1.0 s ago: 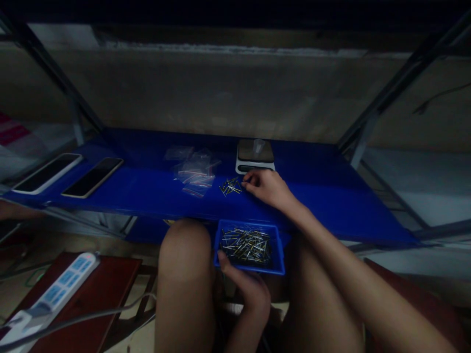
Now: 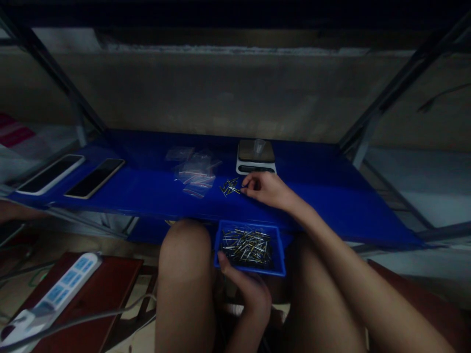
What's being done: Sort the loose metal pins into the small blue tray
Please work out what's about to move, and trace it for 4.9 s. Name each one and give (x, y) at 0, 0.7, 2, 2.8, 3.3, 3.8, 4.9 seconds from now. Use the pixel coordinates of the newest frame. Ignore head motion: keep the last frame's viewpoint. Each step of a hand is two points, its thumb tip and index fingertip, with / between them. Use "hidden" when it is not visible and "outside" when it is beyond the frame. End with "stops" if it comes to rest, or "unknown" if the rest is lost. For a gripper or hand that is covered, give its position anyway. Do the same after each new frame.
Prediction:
right hand: (243, 192)/(242, 190) (254, 235)/(250, 233) (228, 197)/(225, 193) (222, 210)/(222, 208) (227, 227)/(226, 223) (238, 209)/(254, 211) (237, 207)/(238, 207)

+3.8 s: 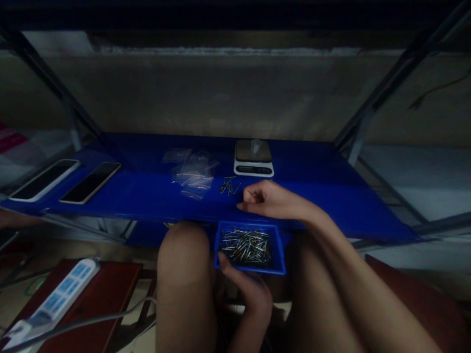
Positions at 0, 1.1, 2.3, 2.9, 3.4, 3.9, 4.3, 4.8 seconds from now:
right hand: (236, 209)/(252, 210) (235, 207)/(237, 207) (221, 216)/(223, 188) (236, 213)/(228, 184) (253, 185)/(259, 181) (264, 194)/(260, 191) (258, 213)/(250, 204) (252, 194)/(251, 191)

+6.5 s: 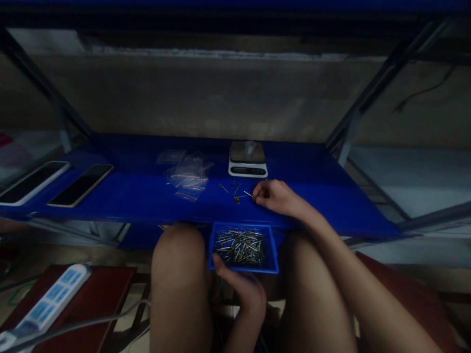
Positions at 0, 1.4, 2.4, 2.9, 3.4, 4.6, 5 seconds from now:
right hand: (256, 202)/(253, 200) (239, 200)/(242, 195) (242, 196)/(240, 190) (244, 222)/(242, 218) (249, 201)/(244, 201) (248, 185)/(244, 175) (245, 185)/(244, 179)

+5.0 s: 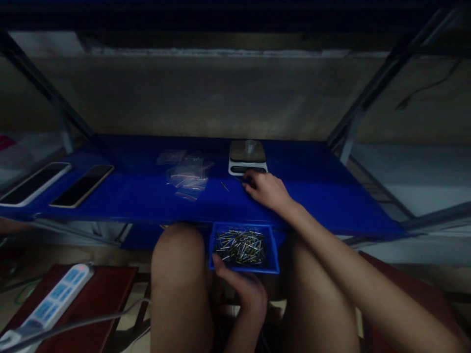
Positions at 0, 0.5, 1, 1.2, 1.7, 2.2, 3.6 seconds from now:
thin metal pin: (238, 178) (243, 200) hidden hidden hidden hidden hidden
thin metal pin: (224, 186) (224, 186) (224, 186) (224, 186) (224, 186) (229, 195) hidden
left hand: (212, 253)/(218, 238) (212, 253)/(218, 238) (212, 253)/(220, 236) (212, 253)/(220, 236) (212, 252)/(219, 238) (212, 253)/(221, 238) (213, 242)/(215, 229)
right hand: (245, 184)/(244, 178) (250, 204)/(246, 202) (253, 238)/(245, 239) (252, 241)/(245, 240) (233, 211)/(231, 211) (233, 201)/(232, 199) (264, 264)/(275, 225)

